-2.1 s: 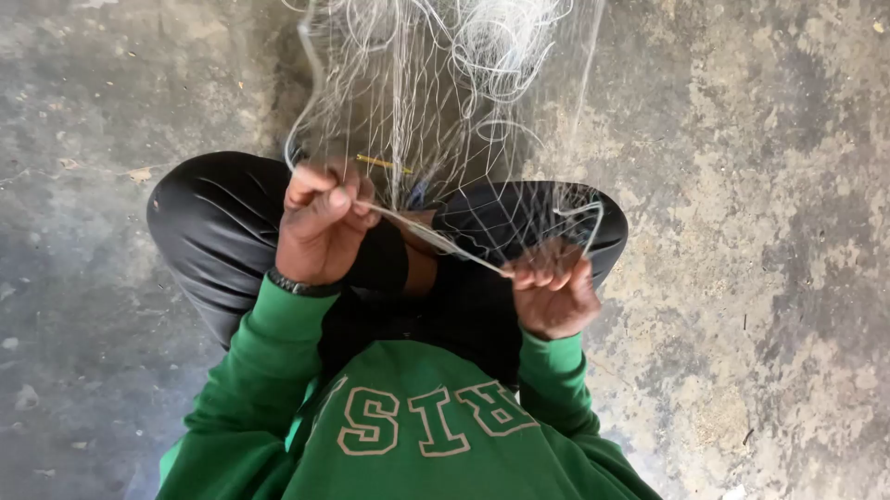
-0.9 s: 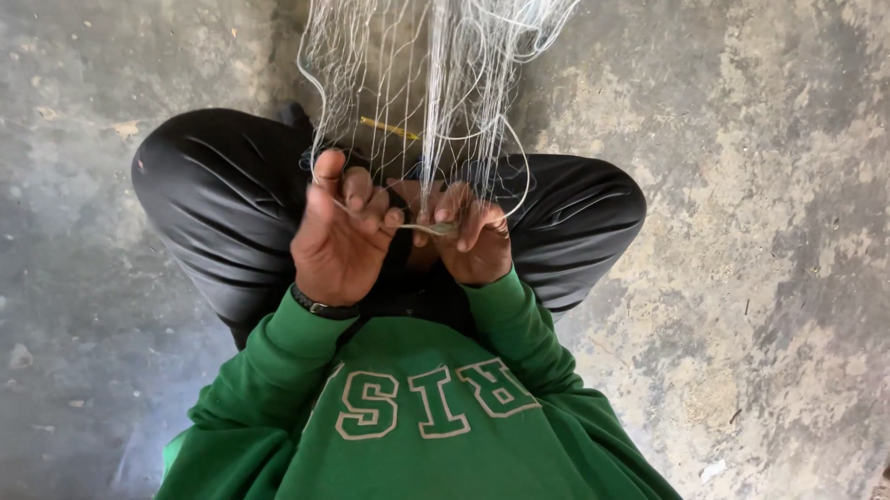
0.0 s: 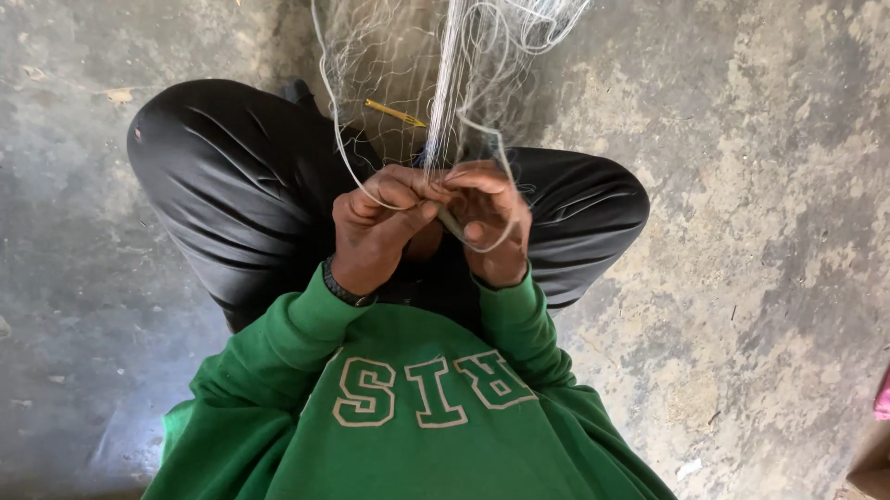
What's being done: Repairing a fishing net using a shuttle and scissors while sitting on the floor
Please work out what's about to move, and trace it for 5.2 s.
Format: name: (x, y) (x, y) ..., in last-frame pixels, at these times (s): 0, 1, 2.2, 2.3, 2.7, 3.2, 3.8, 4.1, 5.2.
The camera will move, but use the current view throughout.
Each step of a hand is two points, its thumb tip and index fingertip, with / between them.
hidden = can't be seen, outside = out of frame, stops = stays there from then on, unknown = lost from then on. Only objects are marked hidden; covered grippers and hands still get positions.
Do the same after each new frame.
white fishing net: (438, 90) (442, 100) (438, 91) (448, 86) (449, 79) (482, 72) (479, 92) (442, 82) (512, 88)
left hand: (433, 206)/(413, 208) (385, 217)/(378, 213) (271, 213)/(269, 198) (264, 211)/(263, 200) (274, 209)/(283, 194) (435, 213)/(447, 201) (316, 138)/(324, 128) (152, 80)/(148, 65) (416, 179)/(410, 139)
right hand: (469, 228)/(457, 178) (468, 204)/(448, 203) (696, 175)/(663, 168) (721, 172)/(691, 164) (730, 139)/(705, 130) (520, 198)/(481, 197) (616, 258)/(584, 289) (714, 260)/(658, 285) (558, 254)/(526, 261)

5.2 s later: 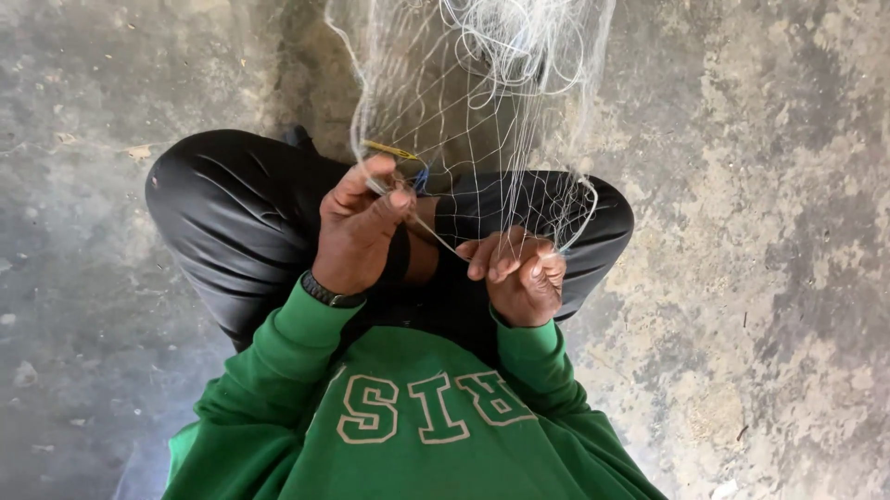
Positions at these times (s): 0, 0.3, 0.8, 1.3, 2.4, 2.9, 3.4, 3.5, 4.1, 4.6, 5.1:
white fishing net: (480, 111) (456, 109) (452, 113) (433, 112) (452, 102) (416, 111) (424, 124) (426, 126) (364, 112) (405, 129) (418, 135)
left hand: (400, 200)/(392, 164) (371, 233)/(368, 195) (376, 226)/(362, 198) (352, 224)/(342, 227) (385, 229)/(383, 220) (146, 147)/(172, 153) (173, 222)/(204, 229) (158, 218)/(203, 227) (298, 213)/(329, 223) (303, 210)/(333, 218) (368, 221)/(365, 208)
right hand: (537, 260)/(508, 270) (547, 213)/(522, 218) (557, 222)/(544, 210) (599, 212)/(587, 201) (532, 204)/(506, 218) (706, 225)/(678, 234) (680, 186)/(657, 183) (682, 188)/(657, 185) (498, 211)/(481, 191) (476, 228)/(462, 228) (465, 231)/(454, 233)

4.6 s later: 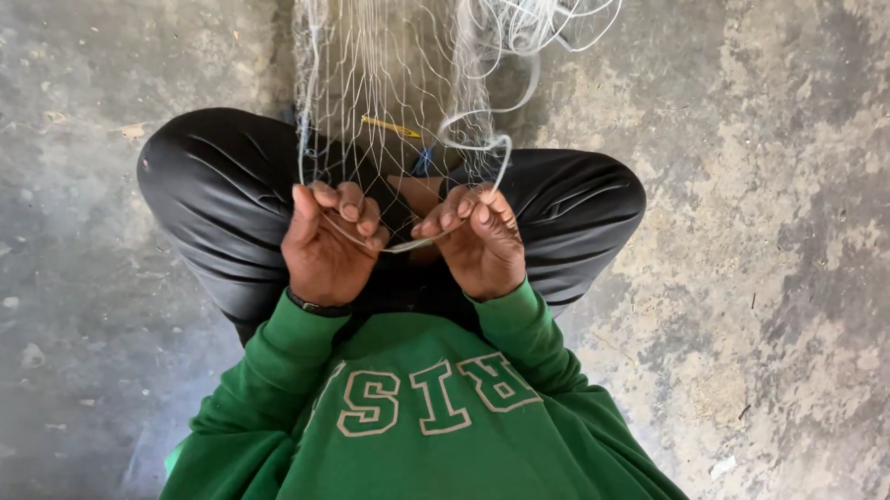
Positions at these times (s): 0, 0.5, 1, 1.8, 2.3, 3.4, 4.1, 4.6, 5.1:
white fishing net: (403, 104) (418, 111) (415, 107) (345, 122) (353, 109) (353, 112) (349, 120) stops
blue-handled scissors: (424, 157) (424, 157) (424, 157) (424, 157) (421, 166) (425, 227) (395, 248) (400, 241) (405, 238)
left hand: (298, 193)/(330, 200) (367, 204)/(363, 189) (379, 212)/(366, 211) (343, 216)/(318, 219) (350, 205)/(320, 214) (337, 218)/(314, 215) (354, 231)/(324, 230) stops
right hand: (479, 210)/(465, 210) (468, 213)/(457, 215) (447, 206)/(435, 208) (460, 165)/(457, 158) (420, 139)/(440, 137) (449, 255)/(436, 226) (404, 264)/(404, 230) (413, 246)/(408, 220) (424, 240)/(414, 219)

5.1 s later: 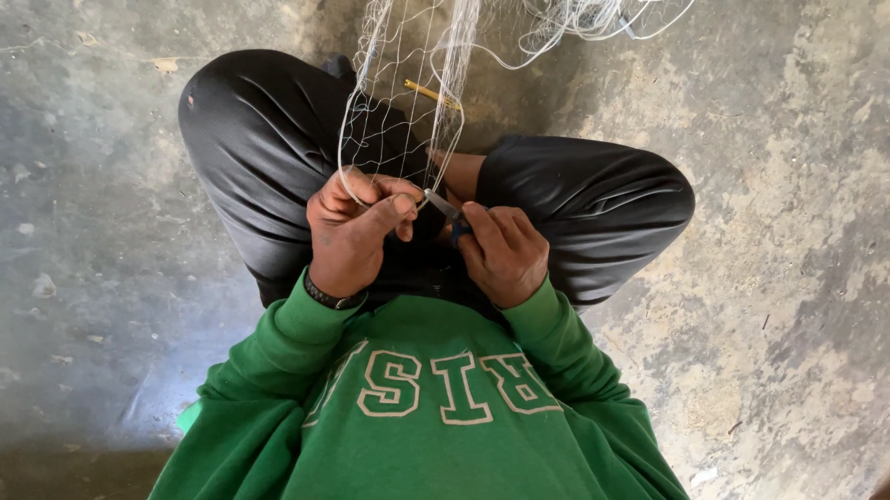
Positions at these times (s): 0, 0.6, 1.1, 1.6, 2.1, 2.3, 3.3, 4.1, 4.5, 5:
white fishing net: (413, 83) (400, 63) (454, 71) (473, 67) (413, 54) (417, 50) (429, 48) (448, 77) stops
yellow netting shuttle: (434, 94) (434, 94) (434, 94) (434, 94) (434, 94) (445, 108) (515, 198) (477, 206) (477, 219) (472, 220)
blue-handled scissors: (453, 217) (463, 195) (466, 200) (470, 207) (477, 217) stops
left hand: (405, 201)/(373, 202) (353, 176)/(333, 159) (384, 194)/(386, 171) (399, 165)/(381, 171) (384, 196)/(361, 204) (410, 204)/(383, 200) (413, 181)/(388, 165) (445, 201)/(416, 174) (444, 197)/(415, 175) (442, 193)/(412, 175)
right hand: (468, 221)/(463, 199) (476, 228)/(479, 218) (512, 198)/(445, 161) (523, 178)/(506, 199) (417, 147)/(425, 109) (448, 111)/(455, 93) (510, 196)/(507, 183) (476, 166)/(477, 166) (463, 178)/(462, 184) (457, 180)/(457, 189)

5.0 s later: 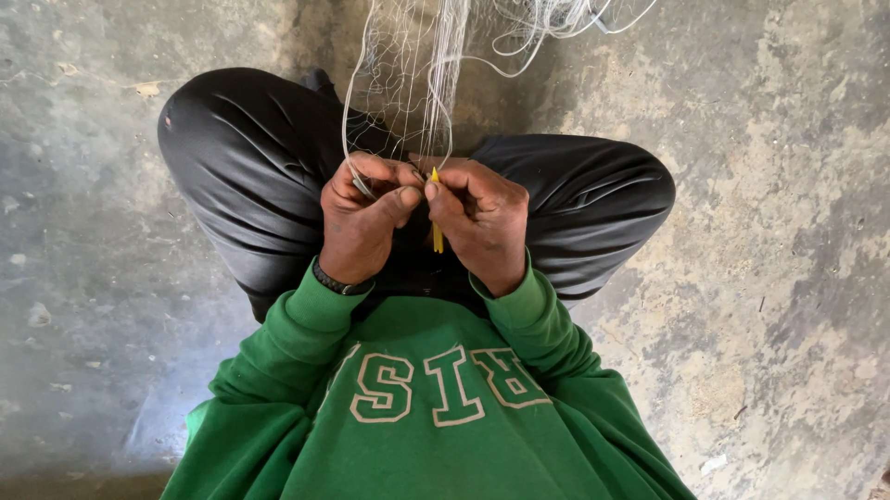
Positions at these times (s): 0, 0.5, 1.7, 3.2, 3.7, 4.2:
white fishing net: (413, 83) (395, 80) (389, 85) (414, 85) (406, 92) (401, 97)
yellow netting shuttle: (437, 212) (464, 211) (575, 188) (389, 213) (443, 200) (471, 270)
left hand: (418, 192)/(386, 177) (394, 176)/(365, 170) (397, 182)/(363, 175) (419, 199)/(389, 201) (399, 190)/(367, 184) (401, 196)/(369, 187)
right hand: (427, 177)/(428, 186) (471, 187)/(461, 195) (591, 182)/(569, 180) (415, 210)/(411, 205) (466, 185)/(457, 186) (475, 284)/(451, 258)

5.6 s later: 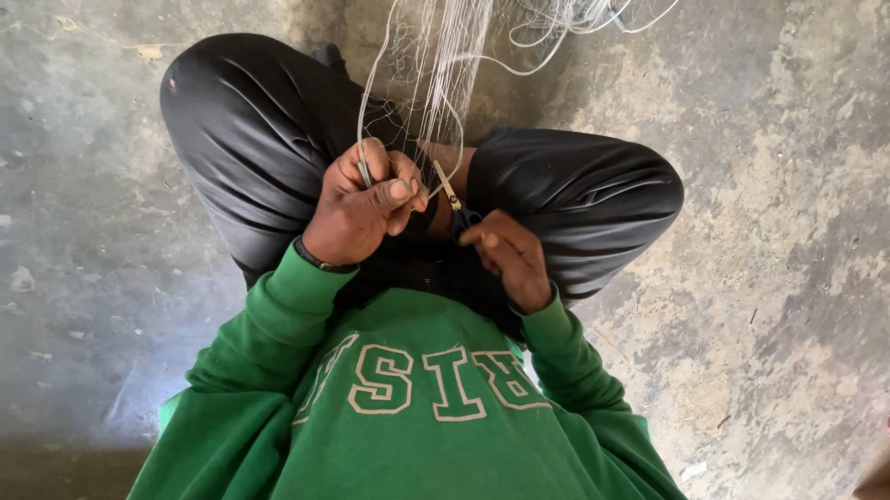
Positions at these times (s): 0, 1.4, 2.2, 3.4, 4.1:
white fishing net: (431, 76) (424, 81) (416, 86) (394, 84) (410, 85)
yellow netting shuttle: hidden (445, 195) (427, 191) (560, 221) (385, 297)
left hand: (409, 185)/(378, 182) (404, 171)/(371, 179) (388, 164)/(360, 179) (396, 164)/(349, 183) (416, 217)/(376, 188)
right hand: (490, 235)/(465, 240) (460, 184)/(453, 189) (438, 181)/(438, 184) (541, 234)/(529, 216) (365, 322)/(355, 273)

